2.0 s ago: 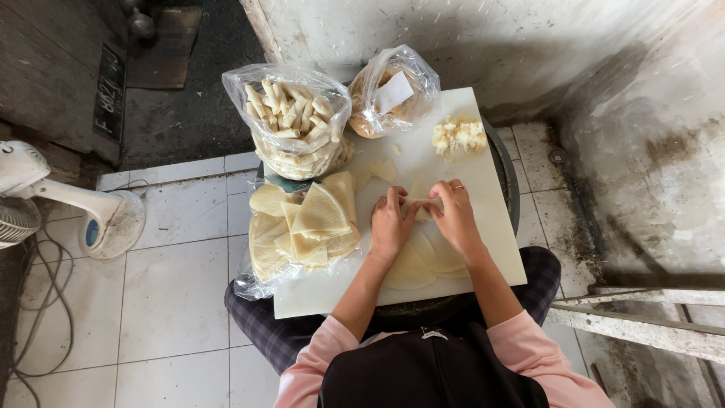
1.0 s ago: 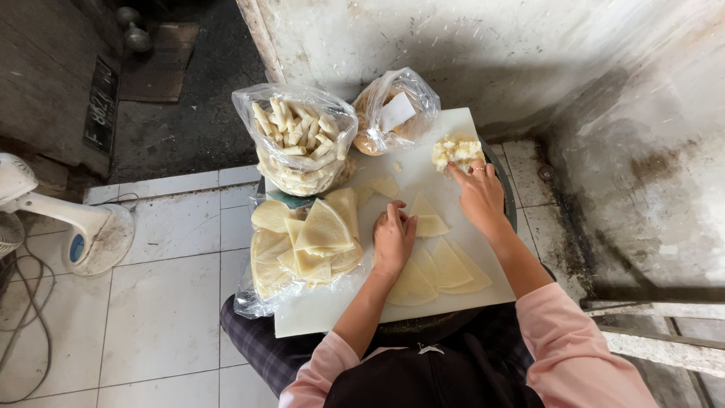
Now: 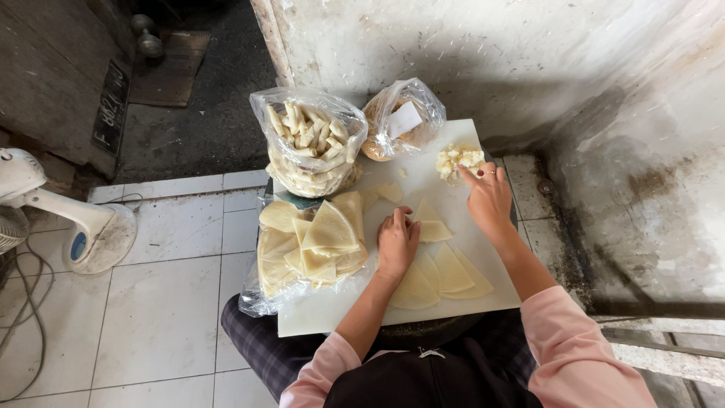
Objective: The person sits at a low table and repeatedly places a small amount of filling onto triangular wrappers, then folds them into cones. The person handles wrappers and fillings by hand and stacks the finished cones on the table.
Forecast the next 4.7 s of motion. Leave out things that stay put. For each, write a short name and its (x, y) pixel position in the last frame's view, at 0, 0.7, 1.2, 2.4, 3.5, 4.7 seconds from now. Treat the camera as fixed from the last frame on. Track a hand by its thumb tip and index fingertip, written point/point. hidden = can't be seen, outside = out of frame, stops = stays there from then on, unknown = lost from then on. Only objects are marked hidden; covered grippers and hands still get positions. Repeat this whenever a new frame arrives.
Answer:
right hand: (478, 188)/(460, 170) (452, 224)/(426, 205) (457, 207)/(427, 191) (460, 215)/(431, 199) (454, 235)/(420, 219) (421, 120)/(424, 115)

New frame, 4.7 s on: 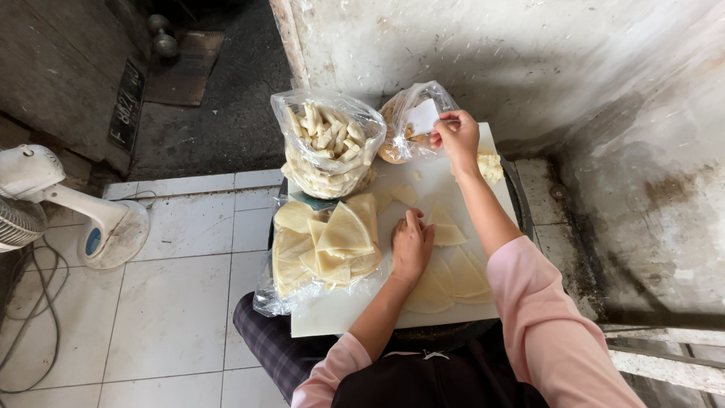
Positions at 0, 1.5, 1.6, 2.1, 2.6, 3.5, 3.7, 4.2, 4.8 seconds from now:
white plastic scoop card: (424, 117) (449, 222) (446, 226) (442, 228) (467, 145) (412, 124) stops
left hand: (432, 228)/(421, 216) (418, 223)/(418, 215) (418, 223)/(418, 215) (417, 223)/(417, 215) (418, 223)/(418, 214) (426, 237)/(420, 216) (423, 236)/(419, 217) (420, 230)/(417, 217) (419, 231)/(415, 216)
right hand: (436, 123)/(440, 118) (465, 224)/(462, 214) (464, 229)/(460, 218) (469, 233)/(456, 222) (491, 149)/(497, 144) (465, 239)/(462, 222) (457, 243)/(460, 213) (444, 240)/(439, 212) (453, 236)/(454, 211)

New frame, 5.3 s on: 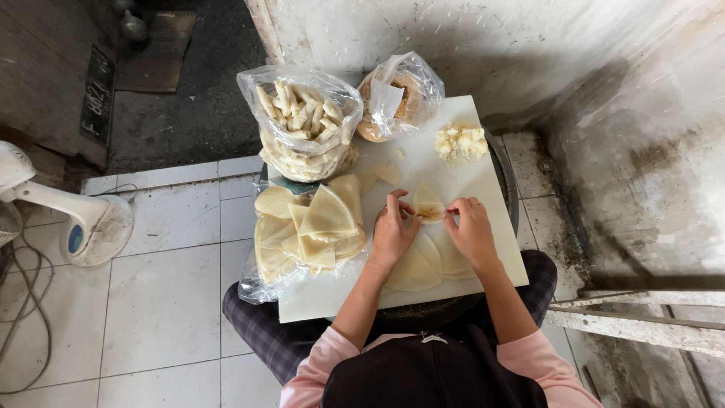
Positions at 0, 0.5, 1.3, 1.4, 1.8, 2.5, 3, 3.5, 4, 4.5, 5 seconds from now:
triangular pastry wrapper: (427, 207) (424, 204) (425, 202) (425, 201) (427, 197) (422, 196) (419, 182) (418, 130) hidden hidden hidden
triangular pastry wrapper: hidden hidden hidden hidden hidden hidden hidden hidden hidden (423, 250) (447, 204)
left hand: (420, 219)/(404, 193) (416, 225)/(413, 207) (415, 205)/(412, 203) (414, 204)/(412, 202) (417, 211)/(417, 208) (411, 198)/(403, 186) (398, 188)/(393, 180) (398, 187)/(392, 179) (387, 183)/(383, 176) (394, 180)/(399, 179) (432, 207)/(432, 203)
right hand: (445, 215)/(451, 209) (434, 212)/(443, 192) (432, 205)/(427, 187) (431, 206)/(430, 189) (431, 217)/(431, 208) (437, 217)/(426, 200) (449, 197)/(428, 179) (429, 145)/(437, 136) (408, 217)/(405, 211) (418, 239)/(418, 229) (450, 197)/(460, 171)

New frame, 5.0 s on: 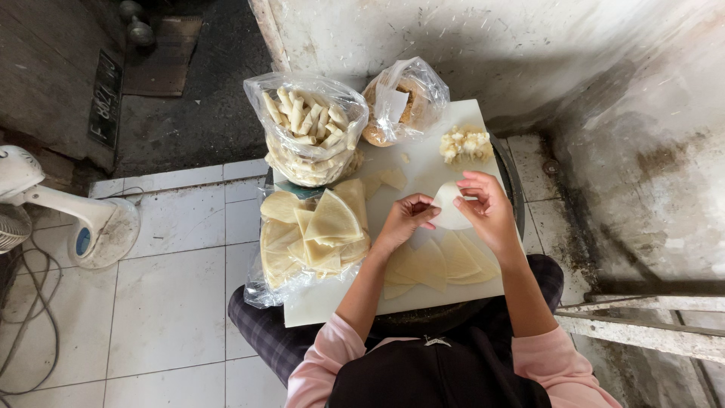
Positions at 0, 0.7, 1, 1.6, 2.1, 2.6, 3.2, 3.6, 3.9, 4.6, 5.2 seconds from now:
triangular pastry wrapper: (451, 207) (444, 207) (442, 204) (452, 214) (473, 206) (441, 212) (438, 238) (446, 216) (449, 213) (427, 209) (436, 210)
left hand: (436, 211)/(436, 207) (433, 207)/(419, 188) (437, 208)/(434, 189) (438, 210)/(431, 195) (421, 193)/(422, 188) (430, 211)/(422, 190) (426, 196)/(441, 197) (439, 216)/(435, 194) (436, 206)/(427, 187) (394, 185)/(387, 184) (433, 207)/(422, 196)
right hand: (455, 201)/(464, 175) (468, 185)/(468, 171) (452, 206)/(451, 199) (468, 209)/(475, 190) (484, 202)/(495, 182) (456, 215)/(459, 208) (448, 225)/(452, 214) (463, 216)/(469, 199) (456, 215)/(471, 194) (442, 204)/(443, 195) (442, 206)/(445, 194)

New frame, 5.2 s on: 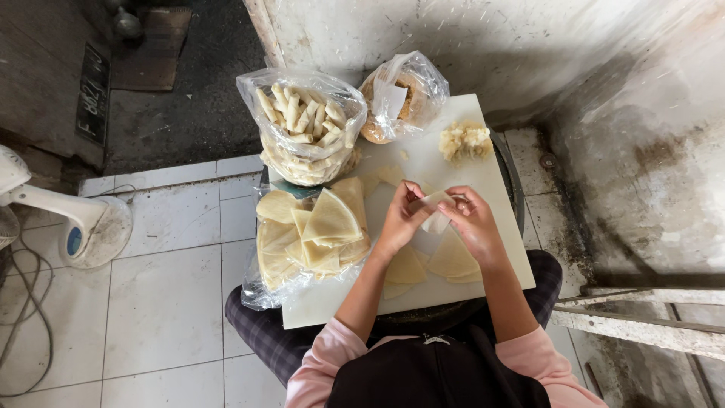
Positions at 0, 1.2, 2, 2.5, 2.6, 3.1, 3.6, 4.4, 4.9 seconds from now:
left hand: (432, 207)/(420, 197) (433, 208)/(422, 200) (424, 220)/(408, 211) (423, 215)/(412, 204) (419, 214)/(411, 202) (415, 212)/(406, 200) stops
right hand: (442, 207)/(444, 194) (446, 206)/(461, 183) (447, 212)/(454, 189) (445, 214)/(454, 187) (444, 218)/(454, 190) (477, 180)/(456, 152) (460, 187)/(441, 180) (488, 167)/(468, 150) (457, 192)/(433, 182)

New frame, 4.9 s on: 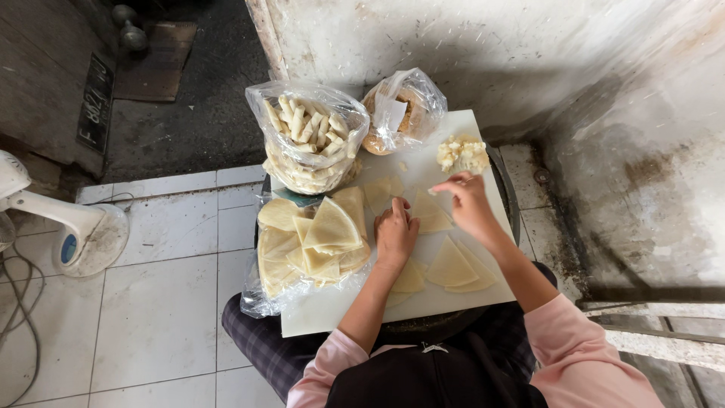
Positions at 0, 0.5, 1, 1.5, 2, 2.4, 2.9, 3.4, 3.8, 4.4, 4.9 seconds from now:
white plastic scoop card: (391, 112) (391, 112) (391, 112) (391, 112) (391, 112) (392, 114) (387, 121) (389, 128) (415, 119) (442, 202) (453, 144)
right hand: (458, 201)/(434, 192) (459, 203)/(434, 192) (450, 211)/(421, 190) (447, 214)/(418, 200) (434, 137)/(432, 124) (398, 110)/(407, 96) (388, 128)/(395, 101) (397, 125)/(406, 108) (432, 117)/(445, 104) (451, 198)/(461, 180) (470, 149)/(486, 144)

